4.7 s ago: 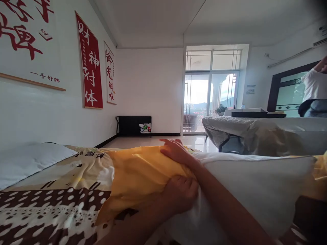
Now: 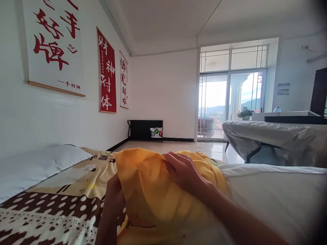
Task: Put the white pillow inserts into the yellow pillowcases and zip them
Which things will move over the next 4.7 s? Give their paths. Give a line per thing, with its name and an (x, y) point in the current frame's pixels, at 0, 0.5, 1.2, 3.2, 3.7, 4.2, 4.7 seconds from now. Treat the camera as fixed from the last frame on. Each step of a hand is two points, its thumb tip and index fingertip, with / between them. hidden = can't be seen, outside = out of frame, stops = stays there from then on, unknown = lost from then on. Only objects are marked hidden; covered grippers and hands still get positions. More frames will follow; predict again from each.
yellow pillowcase with rabbit print: (163, 194) (171, 193) (169, 191) (166, 207) (163, 190) (163, 187) (168, 180)
white pillow insert: (261, 201) (265, 202) (265, 201) (257, 202) (240, 207) (232, 210) (238, 217)
left hand: (137, 180)/(132, 185) (145, 175)/(145, 179) (133, 167)/(134, 175) unknown
right hand: (167, 158)/(165, 164) (175, 152)/(174, 157) (179, 146)/(179, 153) (123, 181)/(110, 186) (147, 136)/(144, 142) (149, 135)/(149, 140) (161, 126)/(165, 131)

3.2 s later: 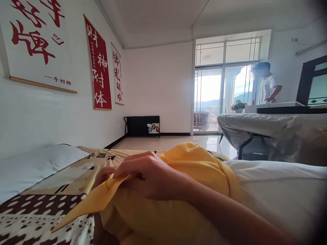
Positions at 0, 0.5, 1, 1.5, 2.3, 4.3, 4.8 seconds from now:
yellow pillowcase with rabbit print: (171, 204) (166, 186) (166, 183) (170, 175) (169, 176) (163, 197) (164, 194)
white pillow insert: (266, 194) (245, 199) (237, 202) (241, 207) (248, 224) (245, 207) (272, 213)
right hand: (124, 181)/(111, 188) (147, 133)/(143, 139) (149, 132)/(149, 136) (160, 121)/(164, 126) (151, 129)/(159, 135) (138, 154)/(148, 159) (151, 145)/(164, 154)

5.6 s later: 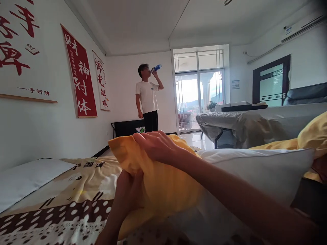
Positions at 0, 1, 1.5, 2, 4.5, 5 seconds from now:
yellow pillowcase with rabbit print: (161, 184) (137, 169) (143, 153) (136, 159) (114, 169) (115, 182)
white pillow insert: (240, 191) (223, 193) (211, 177) (196, 177) (193, 198) (191, 207)
left hand: (142, 170)/(140, 169) (108, 143)/(102, 149) (105, 132)/(100, 138) (106, 140)/(101, 145) unknown
right hand: (144, 142)/(140, 143) (160, 155)/(163, 158) (175, 124)/(178, 128) (180, 157)/(182, 155) (197, 139)/(195, 144) (218, 181)/(202, 175)

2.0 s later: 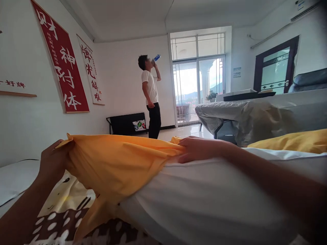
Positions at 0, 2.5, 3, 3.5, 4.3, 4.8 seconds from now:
yellow pillowcase with rabbit print: (118, 167) (84, 183) (88, 200) (92, 216) (110, 219) (105, 223)
white pillow insert: (204, 197) (199, 222) (194, 233) (218, 228) (202, 190) (192, 183)
right hand: (179, 162)/(182, 157) (202, 136)/(200, 143) (241, 205)/(212, 190) (195, 145)/(188, 136) (186, 207)/(170, 202) (163, 201)/(163, 204)

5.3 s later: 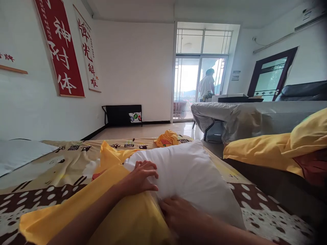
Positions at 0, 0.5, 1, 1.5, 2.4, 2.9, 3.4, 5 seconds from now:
yellow pillowcase with rabbit print: (102, 201) (103, 189) (100, 167) (106, 168) (104, 170) (111, 167) (108, 168) (130, 150)
white pillow insert: (179, 180) (176, 187) (180, 189) (190, 190) (197, 201) (191, 198) (196, 198) (172, 171)
left hand: (158, 190)/(158, 183) (156, 189)/(152, 191) (139, 150)/(142, 145) (162, 154)/(160, 154) (158, 156)/(160, 153) (151, 164)/(154, 157) (154, 158)/(156, 156) (131, 172)/(134, 173)
right hand: (167, 236)/(168, 226) (158, 157)/(161, 156) (159, 191)/(158, 161) (137, 220)/(137, 194) (150, 201)/(146, 190) (161, 183)/(156, 176) (147, 187)/(147, 188) (179, 179)/(168, 168)

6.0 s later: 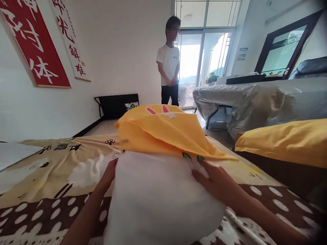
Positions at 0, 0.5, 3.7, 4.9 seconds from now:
yellow pillowcase with rabbit print: (163, 133) (154, 139) (162, 196) (152, 212)
right hand: (195, 169)/(190, 160) (177, 146)/(172, 145) outside outside

